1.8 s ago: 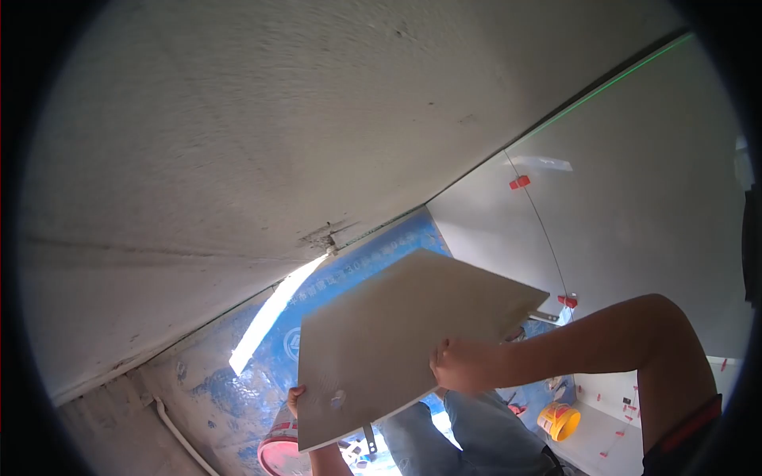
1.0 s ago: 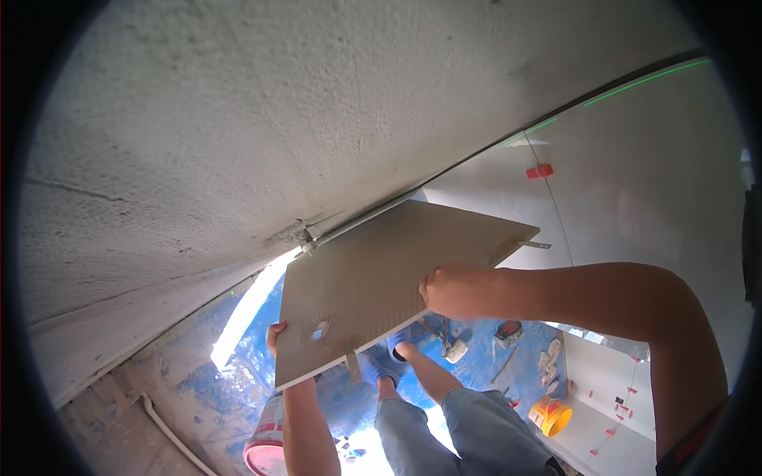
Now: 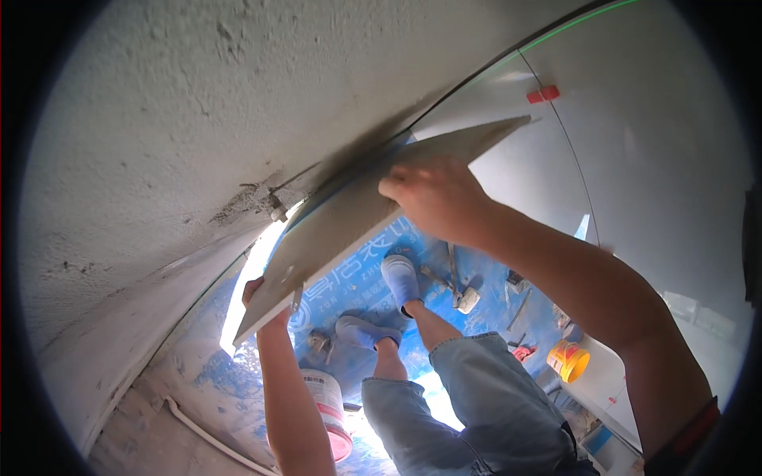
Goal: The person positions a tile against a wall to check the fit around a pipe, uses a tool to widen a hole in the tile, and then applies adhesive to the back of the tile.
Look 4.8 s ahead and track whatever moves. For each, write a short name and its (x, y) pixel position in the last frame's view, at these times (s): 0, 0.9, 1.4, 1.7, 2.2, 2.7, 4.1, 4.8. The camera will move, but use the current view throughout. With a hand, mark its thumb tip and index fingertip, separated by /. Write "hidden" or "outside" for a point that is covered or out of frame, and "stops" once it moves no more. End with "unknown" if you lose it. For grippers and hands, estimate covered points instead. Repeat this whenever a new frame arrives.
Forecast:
large light-grey tile with a hole: (351, 214) (357, 166) (348, 171) (342, 169) (344, 160) (339, 147) (349, 136) (343, 134)
left hand: (255, 278)/(261, 275) (216, 287)/(215, 271) (234, 257)/(218, 255) (216, 267)/(212, 248) (262, 236)/(251, 219) (244, 235)/(251, 220) (249, 218)/(255, 201) (282, 222)/(261, 205)
right hand: (408, 196)/(403, 191) (450, 184)/(466, 164) (450, 121)/(443, 113) (442, 125)/(447, 108) (442, 131)/(452, 116) (443, 132)/(450, 113) (455, 116)/(463, 103) (446, 107)/(455, 98)

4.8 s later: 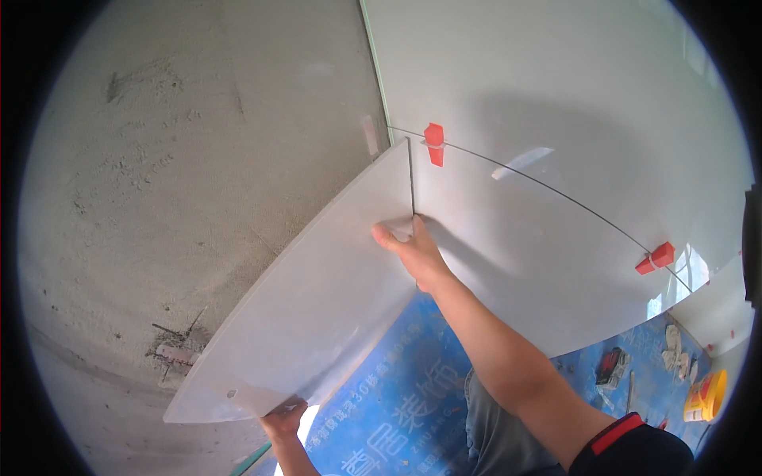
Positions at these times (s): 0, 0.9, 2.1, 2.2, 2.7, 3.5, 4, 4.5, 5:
large light-grey tile with a hole: (316, 303) (297, 326) (312, 308) (312, 309) (310, 307) (299, 307) (266, 347) (266, 354) (288, 309)
left hand: (295, 401)/(277, 386) (269, 389)/(278, 382) (302, 399)/(276, 381) (300, 399)/(277, 383) (303, 398)/(276, 382) (275, 389)/(277, 382) (216, 404)/(227, 390) (232, 381)/(213, 378) (201, 386)/(198, 375)
right hand: (375, 231)/(407, 222) (266, 273)/(293, 241) (254, 296)/(280, 250) (253, 297)/(280, 249) (254, 296)/(280, 246) (268, 258)/(284, 233) (270, 244)/(286, 218) (269, 248)/(280, 221) (450, 348)/(448, 331)

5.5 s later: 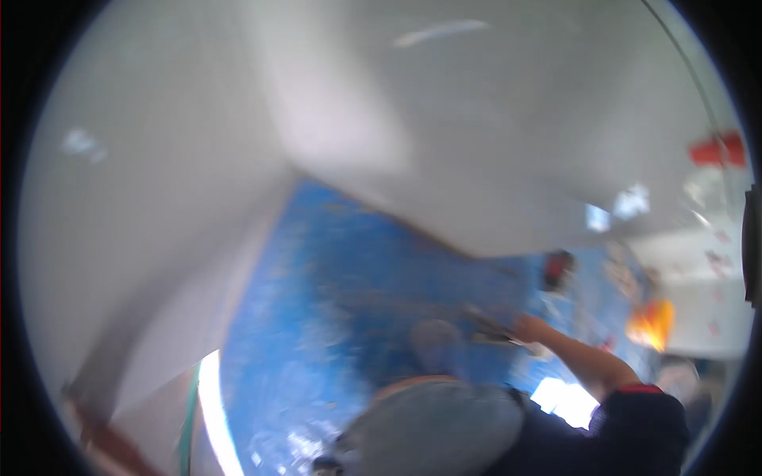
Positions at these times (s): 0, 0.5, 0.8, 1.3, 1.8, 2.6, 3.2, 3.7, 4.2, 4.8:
large light-grey tile with a hole: (113, 248) (94, 270) (87, 300) (77, 307) (90, 319) outside outside (195, 461) (175, 433) (170, 452)
metal chisel rod: (506, 332) (476, 292) (443, 250) hidden hidden hidden hidden (57, 230) (66, 218) outside
right hand: (501, 335)/(507, 330) (507, 318)/(499, 302) (455, 286)/(458, 274) unknown

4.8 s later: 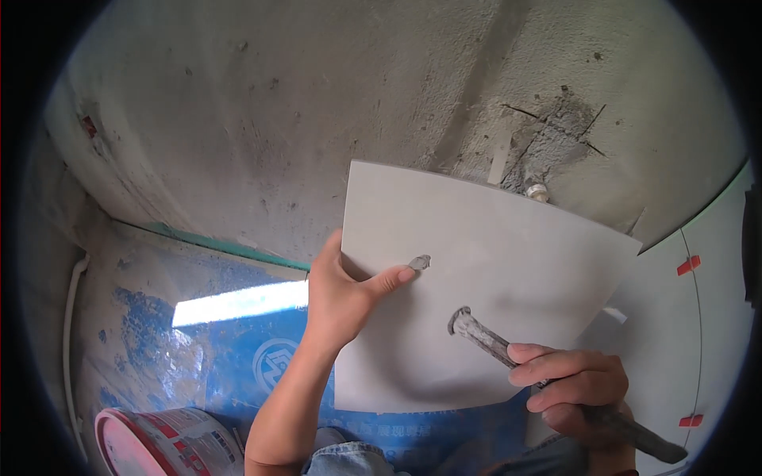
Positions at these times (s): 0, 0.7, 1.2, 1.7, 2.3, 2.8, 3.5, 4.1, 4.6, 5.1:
large light-grey tile with a hole: (464, 297) (442, 289) (437, 292) stops
metal chisel rod: (554, 378) (492, 348) (475, 347) (474, 344) (467, 346) (478, 347) (478, 343) (464, 343) stops
right hand: (544, 402)/(546, 397) (471, 364)/(482, 364) (458, 372)/(473, 367) (457, 372)/(473, 368) (454, 371)/(468, 366) (456, 367)/(470, 364) (463, 370)/(481, 367) (456, 367)/(472, 367) (453, 365)/(472, 362) (459, 366)/(480, 364)

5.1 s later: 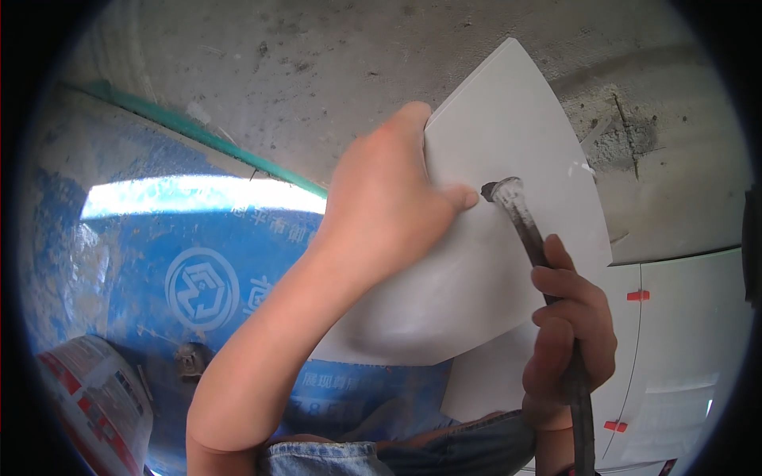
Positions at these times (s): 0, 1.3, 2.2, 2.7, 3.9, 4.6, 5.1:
metal chisel rod: (556, 300) (541, 295) (537, 298) (540, 301) (544, 304) (556, 302) (538, 302)
right hand: (564, 324)/(546, 324) (557, 321)/(541, 320) (569, 321)/(547, 327) (556, 321)/(540, 325) (540, 324)/(529, 321) (558, 321)/(540, 320) (550, 313)/(533, 316)

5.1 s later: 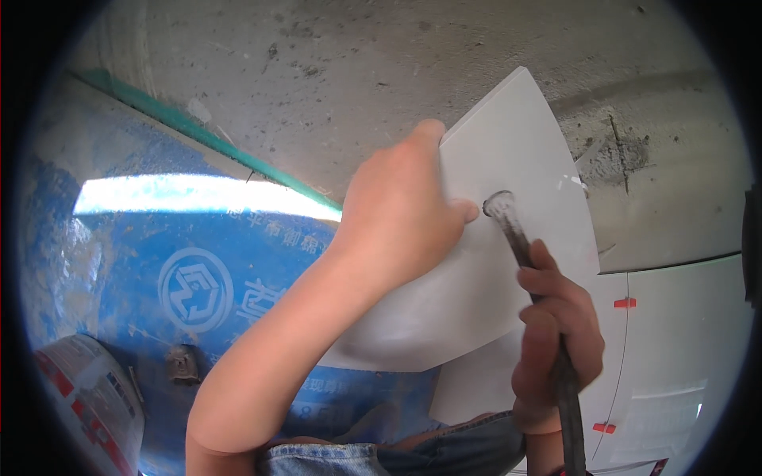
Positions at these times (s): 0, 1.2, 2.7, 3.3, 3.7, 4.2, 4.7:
large light-grey tile with a hole: (479, 248) (484, 250) (517, 261) (447, 257) (419, 254) (467, 315) (479, 420)
metal chisel rod: (543, 309) (551, 312) (479, 404) (405, 386) (485, 396) (485, 396) hidden
left hand: (460, 204)/(432, 162) (457, 211)/(432, 163) (481, 192)/(449, 100) (366, 181)/(350, 136) (303, 252)/(289, 216) (302, 314)/(277, 291) (287, 432)/(278, 413)
right hand: (547, 320)/(530, 323) (552, 313)/(535, 319) (475, 396)/(471, 409) (399, 403)/(402, 404) (489, 350)/(485, 348) (525, 344)/(522, 332) (515, 404)/(528, 387)

